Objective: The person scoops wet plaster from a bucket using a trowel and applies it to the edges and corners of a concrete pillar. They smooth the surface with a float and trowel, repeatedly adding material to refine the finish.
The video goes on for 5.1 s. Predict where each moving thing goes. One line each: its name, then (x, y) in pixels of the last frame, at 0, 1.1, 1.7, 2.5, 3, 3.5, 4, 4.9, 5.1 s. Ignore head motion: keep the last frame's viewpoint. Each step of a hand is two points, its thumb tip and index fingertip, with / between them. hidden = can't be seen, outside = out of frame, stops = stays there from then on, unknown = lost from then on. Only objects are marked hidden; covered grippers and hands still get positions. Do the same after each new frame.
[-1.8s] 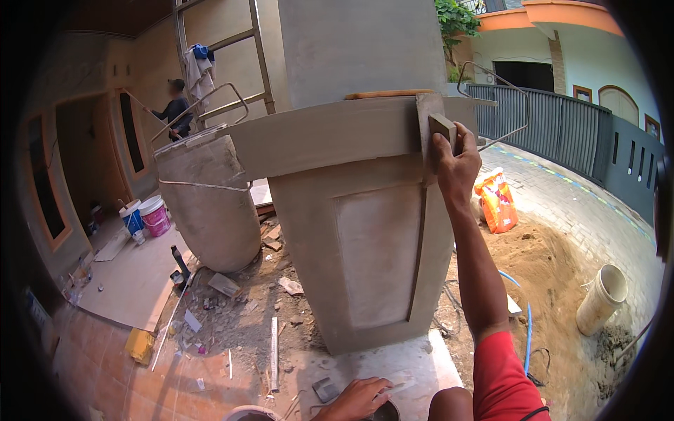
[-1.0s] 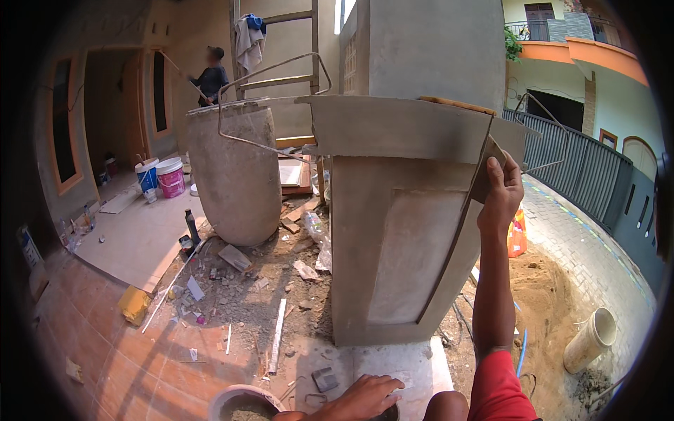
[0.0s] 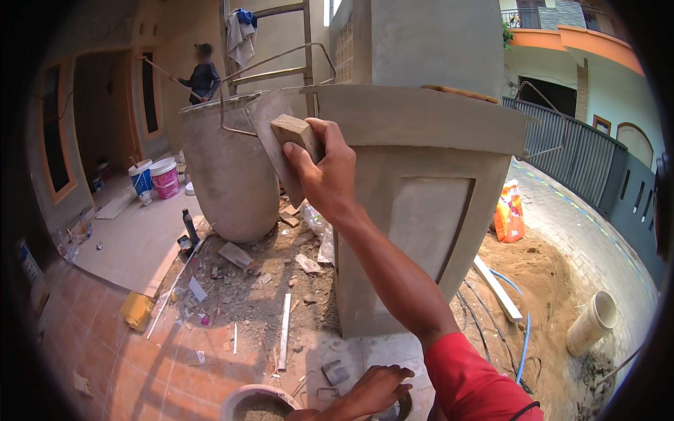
rectangular plastering float with wooden handle: (284, 142) (503, 279) (491, 290) (509, 161) (494, 156) (476, 166) (493, 152) (467, 155) (504, 162)
left hand: (407, 387)/(411, 375) (403, 368)/(398, 361) (404, 363)/(401, 355) (511, 88)/(492, 87) (512, 95)/(489, 108) (513, 88)/(491, 109) (517, 88)/(489, 110) stops
right hand: (298, 144)/(316, 125) (509, 279)/(501, 271) (501, 290)/(491, 285) (509, 189)/(525, 167) (491, 179)/(509, 158) (475, 194)/(490, 165) (493, 178)/(509, 157) (473, 188)/(486, 161) (500, 181)/(517, 165)

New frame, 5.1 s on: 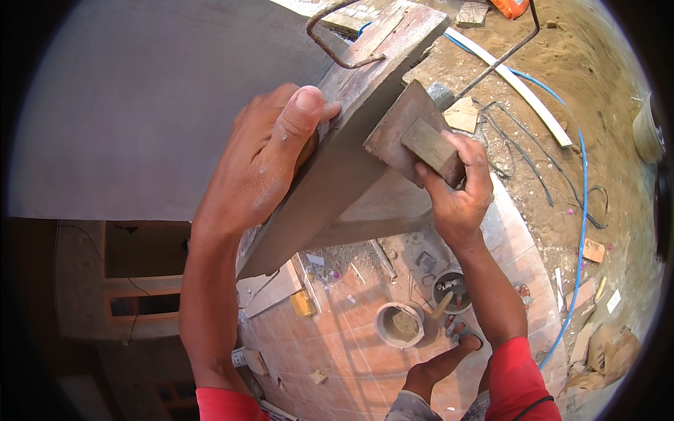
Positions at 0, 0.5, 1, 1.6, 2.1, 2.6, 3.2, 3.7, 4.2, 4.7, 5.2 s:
rectangular plastering float with wooden handle: (414, 137) (307, 263) (394, 159) (282, 285) (379, 339) (416, 387) outside outside outside outside outside
left hand: (304, 88)/(326, 118) (333, 83)/(328, 105) (198, 312)/(221, 262) (295, 369)/(303, 363) (376, 401)/(380, 400) (369, 401)/(373, 399) (369, 413)/(373, 409) (357, 409)/(361, 406) (331, 393)/(337, 391) (347, 388)/(352, 385) (320, 378)/(325, 375)
right hand: (420, 174)/(436, 139) (337, 268)/(324, 252) (392, 183)/(413, 156) (302, 294)/(287, 283) (383, 339)/(378, 327) (426, 396)/(416, 377) outside outside outside outside outside

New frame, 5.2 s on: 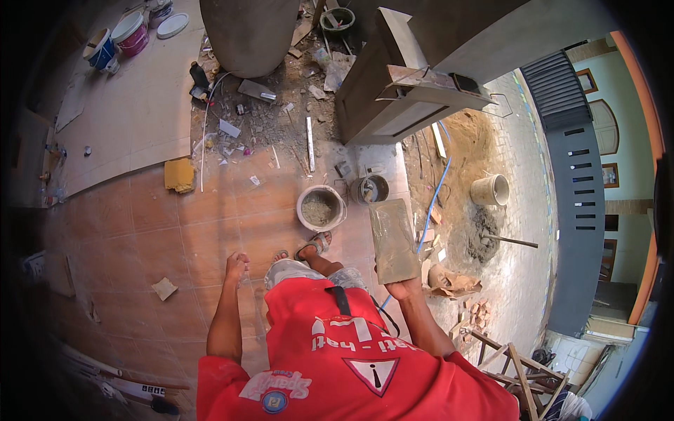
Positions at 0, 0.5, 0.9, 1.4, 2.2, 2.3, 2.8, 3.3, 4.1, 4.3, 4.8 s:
rectangular plastering float with wooden handle: (394, 241) (365, 225) (336, 202) (314, 165) (330, 171) (333, 169) (335, 164) (343, 164) (358, 176) (358, 176) (358, 166)
wide metal scraper trowel: hidden hidden hidden hidden hidden hidden (387, 197) (386, 198) (414, 126) (417, 118) (418, 112)
left hand: (246, 255)/(248, 253) (346, 225)/(349, 218) (328, 193)/(332, 189) (312, 156)/(318, 162) (330, 163)/(334, 165) (331, 161)/(336, 164) (333, 157)/(338, 159) (341, 157)/(346, 158) (357, 167)/(358, 171) (357, 167)/(359, 170) (354, 157)/(358, 159)
right hand: (409, 247)/(395, 240) (376, 230)/(362, 225) (348, 216)/(336, 213) (349, 208)/(350, 209) (372, 187)/(373, 190) (374, 187)/(374, 191) (386, 207)/(386, 205) (382, 211)/(388, 207) (401, 140)/(415, 135) (404, 134)/(418, 128) (405, 127)/(419, 122)

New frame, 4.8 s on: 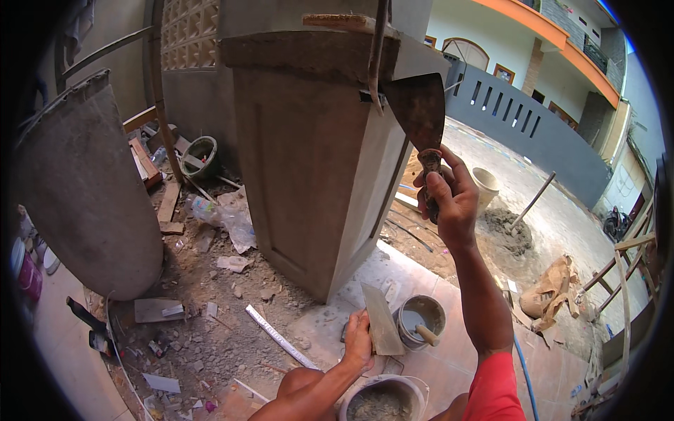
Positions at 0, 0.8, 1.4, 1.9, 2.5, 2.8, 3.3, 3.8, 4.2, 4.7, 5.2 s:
rectangular plastering float with wooden handle: (381, 320) (355, 300) (356, 299) (355, 298) (353, 296) (352, 296) (353, 296) (354, 300) (363, 313) (371, 315) (370, 310)
wide metal scraper trowel: (422, 126) (444, 111) (431, 117) (426, 116) (421, 112) (424, 105) (424, 96) (438, 228) (419, 292) (406, 311) (413, 322)
left hand: (363, 313)/(370, 310) (337, 292)/(343, 286) (339, 292)/(345, 288) (337, 291)/(344, 287) (335, 289)/(342, 285) (336, 290)/(343, 285) (337, 291)/(342, 285) (340, 300)/(352, 292) (353, 316)/(369, 306) (365, 312)/(381, 301) (357, 307)/(374, 299)
right hand: (431, 174)/(433, 148) (457, 162)/(462, 133) (448, 168)/(450, 139) (440, 165)/(444, 138) (428, 163)/(434, 135) (426, 157)/(435, 130) (427, 149)/(435, 123) (450, 271)/(447, 241) (431, 322)/(426, 303) (419, 328)/(422, 312) (431, 334)/(431, 323)

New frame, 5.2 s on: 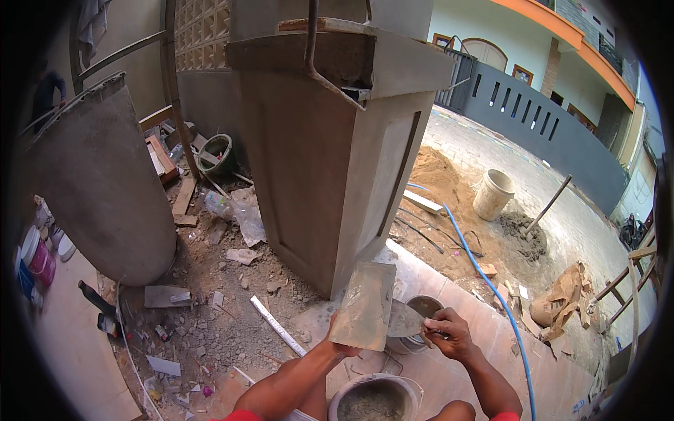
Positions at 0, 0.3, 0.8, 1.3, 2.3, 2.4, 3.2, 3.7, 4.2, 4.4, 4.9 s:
rectangular plastering float with wooden handle: (364, 306) (355, 295) (352, 299) (372, 314) (362, 290) (362, 290) (385, 292) (395, 305) (365, 294) stops
wide metal scraper trowel: (409, 322) (455, 302) (413, 341) (408, 312) (413, 337) (412, 338) (394, 337) (406, 307) (428, 309) (427, 333) (419, 342)
left hand: (352, 303)/(369, 296) (337, 291)/(353, 284) (340, 300)/(345, 282) (360, 311)/(366, 297) (339, 282)/(356, 273) (341, 283)/(356, 272) (370, 297)/(372, 286) (386, 306)/(381, 288) (345, 282)/(367, 272) (337, 282)/(357, 269) (348, 282)/(361, 277)
right hand: (427, 335)/(426, 324) (458, 330)/(459, 312) (440, 368)/(436, 348) (429, 343)/(426, 322) (435, 367)/(435, 343) (435, 370)/(435, 345) (408, 372)/(409, 346) (416, 346)/(416, 320) (441, 348)/(445, 320) (446, 365)/(445, 341) (444, 368)/(441, 345)

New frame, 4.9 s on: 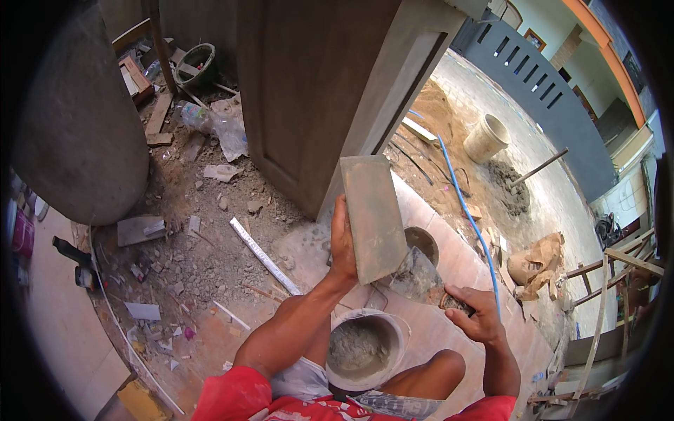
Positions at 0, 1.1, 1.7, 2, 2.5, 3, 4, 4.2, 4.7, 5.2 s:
rectangular plastering float with wooden handle: (373, 218) (396, 237) (381, 241) (378, 235) (375, 235) (391, 258) (405, 289) (415, 293) (422, 299) (425, 303)
wide metal scraper trowel: (423, 282) (457, 209) (433, 246) (466, 256) (434, 302) (433, 288) (499, 231) (511, 126) (511, 6) (500, 3)
left hand: (357, 206)/(371, 201) (382, 230)/(403, 224) (367, 235)/(392, 231) (356, 223)/(376, 210) (359, 226)/(372, 201) (382, 244)/(395, 221) (406, 282)/(418, 268) (421, 287)/(434, 275) (431, 291)/(442, 278) (433, 297)/(446, 284)
right hand: (447, 314)/(446, 288) (452, 247)/(458, 227) (447, 267)/(444, 253) (464, 288)/(470, 265) (451, 307)/(447, 303) (451, 291)/(449, 288) (507, 229)/(513, 224) (524, 170)/(532, 151) (543, 62)/(542, 25) (538, 60)/(533, 19)

